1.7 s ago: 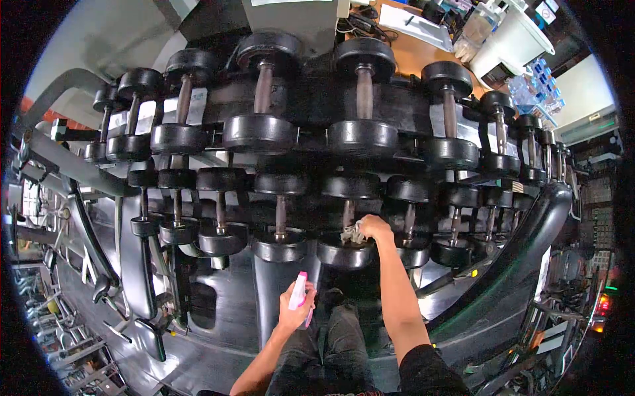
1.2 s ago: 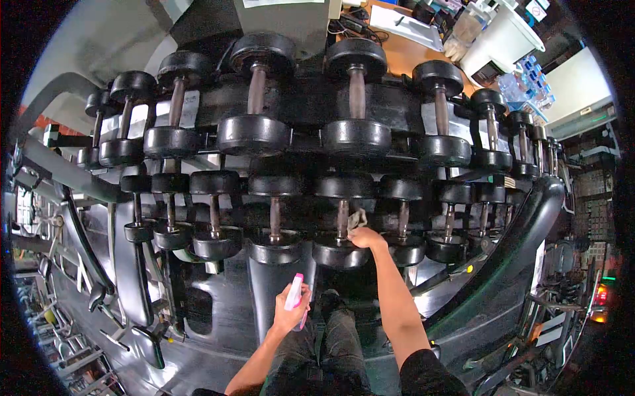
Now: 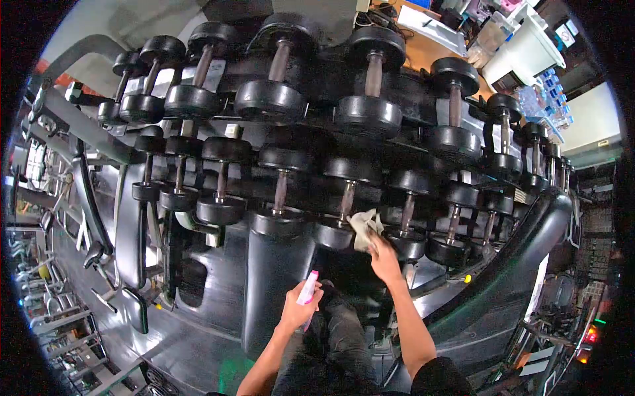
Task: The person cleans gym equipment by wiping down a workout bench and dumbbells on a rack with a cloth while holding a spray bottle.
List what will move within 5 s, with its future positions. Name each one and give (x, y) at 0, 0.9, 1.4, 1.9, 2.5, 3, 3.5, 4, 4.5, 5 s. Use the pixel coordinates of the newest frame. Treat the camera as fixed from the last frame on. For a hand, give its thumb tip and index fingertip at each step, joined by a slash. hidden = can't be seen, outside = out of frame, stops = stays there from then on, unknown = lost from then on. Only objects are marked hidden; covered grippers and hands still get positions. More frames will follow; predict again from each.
pink and white spray bottle: (308, 291) (322, 309) (325, 308) (312, 323) (300, 314) (311, 315) (315, 321) (309, 326) (306, 328) (298, 330)
beige cleaning cloth: (365, 228) (386, 325) (350, 237) (315, 214) (372, 237) (360, 233) (313, 210) (377, 244) (339, 252) (337, 256)
left hand: (321, 292)/(318, 287) (331, 311)/(331, 307) (339, 308)/(337, 302) (324, 321)/(323, 315) (312, 314)/(312, 306) (324, 316)/(324, 309) (327, 323)/(327, 316) (321, 327)/(321, 319) (317, 329)/(317, 323) (312, 331)/(311, 325)
right hand: (371, 246)/(370, 234) (398, 332)/(399, 325) (347, 262)/(344, 249) (307, 248)/(308, 237) (364, 248)/(365, 241) (346, 253)/(347, 238) (318, 229)/(321, 218) (359, 263)/(362, 252) (358, 247)/(354, 239) (349, 257)/(342, 249)

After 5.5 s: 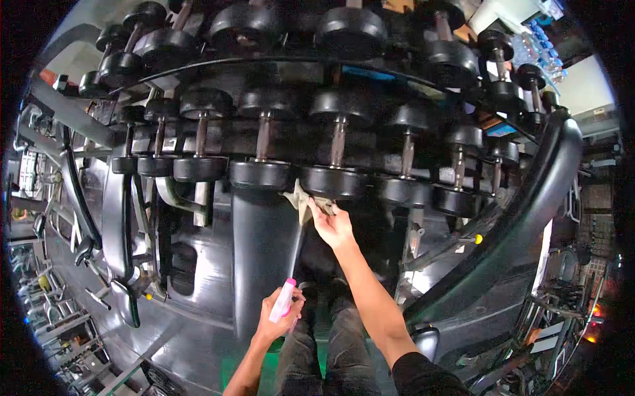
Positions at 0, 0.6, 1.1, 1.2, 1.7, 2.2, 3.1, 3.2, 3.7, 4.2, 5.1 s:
pink and white spray bottle: (283, 302) (289, 364) outside outside outside (409, 376) (470, 6) (461, 1) outside outside (427, 7)
beige cleaning cloth: (307, 202) (427, 285) (457, 379) (460, 388) (494, 386) (562, 317) (533, 64) (527, 56) (517, 48) (509, 44) outside
left hand: (301, 303)/(299, 292) (311, 365)/(309, 354) outside outside outside (438, 373)/(443, 352) (491, 19)/(481, 11) (482, 14)/(472, 4) outside outside (446, 11)/(437, 9)
right hand: (331, 202)/(319, 194) (435, 305)/(435, 285) (471, 382)/(476, 372) (469, 389)/(475, 379) (500, 389)/(515, 373) (568, 319)/(584, 310) (554, 69)/(528, 50) (547, 59)/(522, 45) (532, 50)/(513, 40) (523, 44)/(507, 37) (414, 3)/(407, 3)

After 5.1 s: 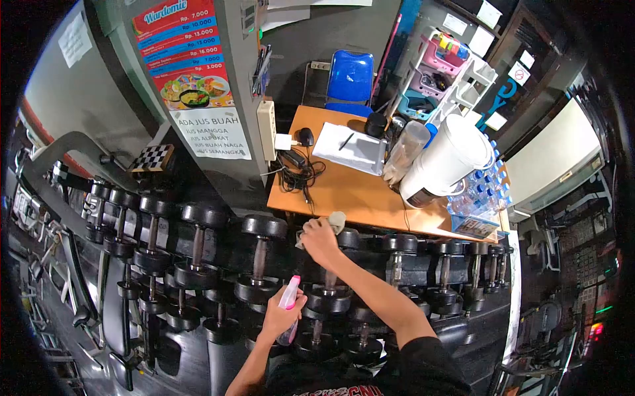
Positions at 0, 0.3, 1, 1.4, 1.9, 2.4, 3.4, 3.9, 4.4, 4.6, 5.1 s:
pink and white spray bottle: (289, 301) (289, 306) (288, 309) (292, 303) (299, 298) (302, 295) (300, 300) (302, 319) (284, 328) (283, 327) (272, 334)
beige cleaning cloth: (327, 225) (366, 236) (326, 230) (364, 247) (337, 228) (351, 222) (319, 227) (345, 272) (346, 267) (314, 269) (326, 264)
left hand: (305, 298)/(301, 293) (306, 306)/(302, 302) (304, 309)/(300, 305) (308, 304)/(305, 300) (315, 300)/(312, 295) (319, 297)/(315, 291) (316, 304)/(313, 297) (320, 322)/(317, 315) (303, 330)/(300, 323) (301, 329)/(299, 322) (290, 335)/(288, 328)
right hand: (311, 241)/(308, 237) (364, 245)/(364, 235) (308, 249)/(307, 243) (359, 258)/(360, 248) (316, 242)/(311, 234) (350, 219)/(351, 219) (328, 231)/(322, 229) (347, 267)/(350, 270) (354, 251)/(346, 255) (319, 264)/(315, 264) (342, 249)/(330, 244)

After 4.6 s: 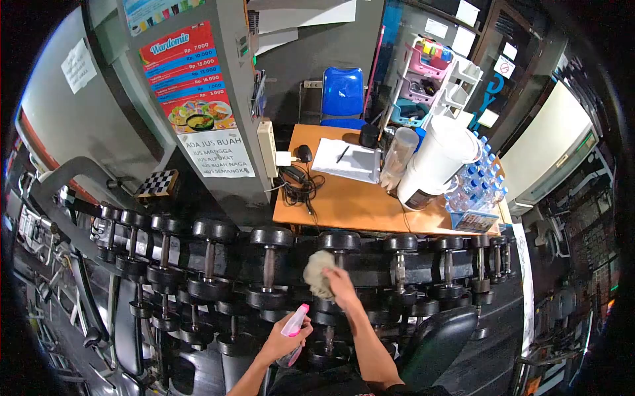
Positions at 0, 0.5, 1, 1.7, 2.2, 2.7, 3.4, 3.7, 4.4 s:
pink and white spray bottle: (294, 327) (284, 334) (289, 331) (306, 323) (318, 315) (305, 326) (288, 334) stops
beige cleaning cloth: (320, 273) (331, 267) (320, 286) (395, 284) (397, 297) (334, 289) (310, 290) (364, 280) (327, 281)
left hand: (311, 327)/(309, 321) (301, 334)/(299, 328) (307, 332)/(304, 326) (324, 323)/(318, 319) (334, 313)/(327, 314) (320, 324)/(315, 323) (302, 330)/(298, 328) stops
right hand: (325, 268)/(321, 269) (345, 251)/(333, 248) (333, 271)/(319, 270) (407, 282)/(399, 275) (402, 296)/(400, 288) (338, 296)/(327, 287) (319, 293)/(315, 291) (358, 283)/(361, 280) (315, 292)/(311, 289)

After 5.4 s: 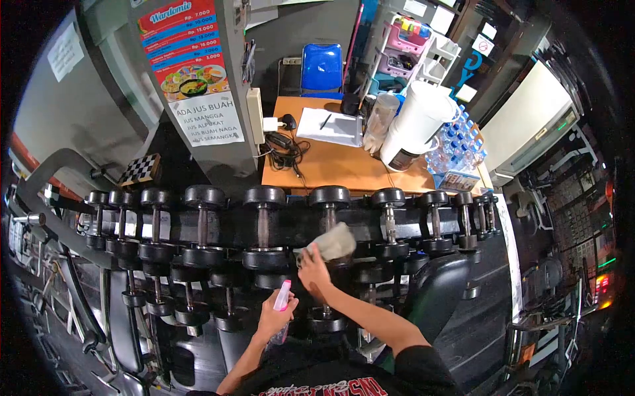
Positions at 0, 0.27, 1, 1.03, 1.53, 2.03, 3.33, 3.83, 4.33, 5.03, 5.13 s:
pink and white spray bottle: (281, 302) (283, 308) (295, 337) (294, 338) (294, 346) (292, 349) (303, 343) (303, 341) (303, 337) stops
beige cleaning cloth: (330, 244) (315, 244) (348, 264) (345, 268) (333, 270) (318, 288) (335, 252) (323, 256) (341, 288) (339, 245) (344, 251)
left hand: (296, 301)/(291, 297) (298, 306)/(294, 301) (309, 332)/(304, 328) (308, 332)/(303, 329) (308, 340)/(302, 336) (304, 343)/(299, 340) (317, 337)/(311, 333) (317, 335)/(311, 331) (316, 333)/(310, 328) stops
right hand: (306, 273)/(304, 265) (307, 278)/(305, 272) (348, 268)/(349, 260) (348, 269)/(348, 262) (345, 270)/(341, 263) (324, 276)/(316, 272) (315, 273)/(306, 266) (321, 275)/(313, 270) (353, 277)/(354, 269) (347, 255)/(346, 242) (350, 252)/(349, 241)

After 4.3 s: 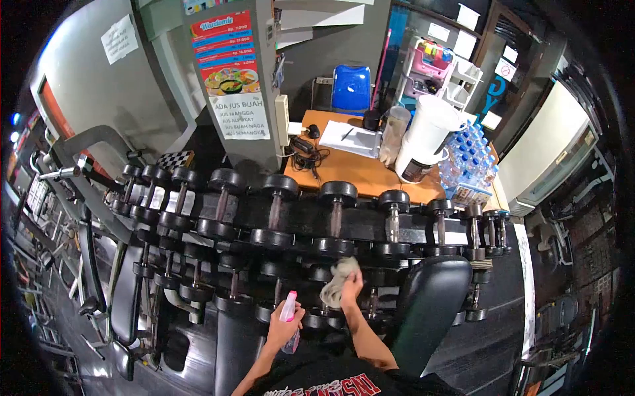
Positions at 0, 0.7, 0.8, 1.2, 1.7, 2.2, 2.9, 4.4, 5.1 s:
pink and white spray bottle: (289, 313) (285, 312) (285, 312) (280, 310) (281, 310) (282, 309) (283, 308) (294, 308) (313, 301)
beige cleaning cloth: (339, 281) (339, 234) (344, 241) (349, 246) (329, 246) (325, 246) (357, 242) (358, 292) (371, 314)
left hand: (303, 311)/(298, 306) (299, 309)/(295, 305) (299, 309)/(295, 305) (294, 307)/(290, 303) (295, 306)/(291, 302) (295, 305)/(291, 302) (296, 303)/(293, 301) (305, 305)/(301, 303) (323, 300)/(318, 300)
right hand: (351, 271)/(355, 265) (346, 244)/(347, 232) (349, 243)/(350, 232) (362, 237)/(360, 230) (345, 222)/(343, 229) (329, 251)/(327, 234) (362, 250)/(364, 243) (365, 285)/(371, 284) (379, 316)/(381, 312)

